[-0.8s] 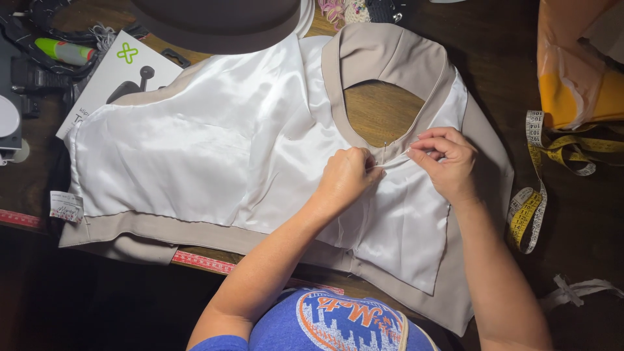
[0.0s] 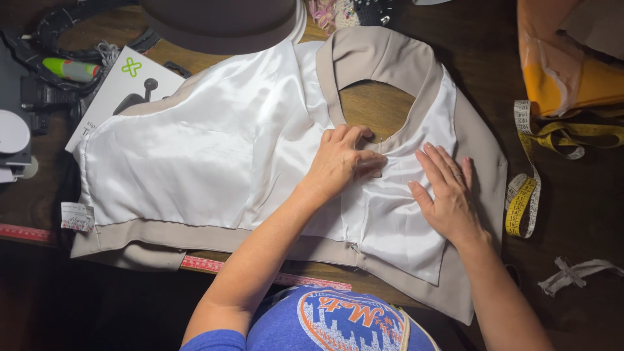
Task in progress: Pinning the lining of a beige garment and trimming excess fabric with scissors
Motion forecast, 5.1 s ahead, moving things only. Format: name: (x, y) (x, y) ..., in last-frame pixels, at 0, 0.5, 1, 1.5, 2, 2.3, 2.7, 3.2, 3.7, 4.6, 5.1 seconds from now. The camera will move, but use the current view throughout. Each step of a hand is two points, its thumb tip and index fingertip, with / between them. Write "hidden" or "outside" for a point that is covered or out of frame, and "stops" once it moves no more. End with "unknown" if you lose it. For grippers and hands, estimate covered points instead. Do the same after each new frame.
beige garment with white satin lining: (293, 168) (293, 168) (293, 168) (293, 168) (293, 168) (293, 168) (293, 168) (293, 168) (293, 168) (330, 205) (325, 219)
left hand: (377, 173)/(381, 160) (375, 175)/(375, 162) (372, 163)/(366, 154) (414, 214)/(405, 162) (402, 218)/(393, 166) (401, 217)/(393, 166) (398, 218)/(392, 168) (397, 215)/(388, 165) (398, 215)/(390, 164) (296, 255)/(289, 248) (260, 217)/(238, 228)
right hand: (411, 182)/(418, 154) (392, 180)/(396, 153) (386, 187)/(378, 160) (379, 201)/(384, 160) (402, 167)/(412, 132) (404, 168)/(411, 134) (404, 168)/(412, 134) (397, 147)/(417, 124) (386, 147)/(426, 107) (400, 173)/(426, 138) (412, 120)/(400, 124)

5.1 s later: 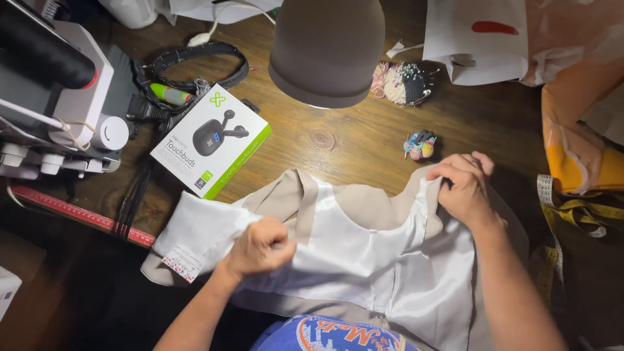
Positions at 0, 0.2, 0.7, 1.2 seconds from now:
small multicolored pincushion: (420, 145) (420, 145) (409, 149) (401, 157)
left hand: (294, 243)/(275, 250) (298, 201)/(288, 199) (380, 183)/(374, 155) (393, 173)/(386, 139)
right hand: (440, 180)/(430, 181) (443, 195)/(430, 183) (410, 162)/(416, 138) (403, 165)/(411, 147)

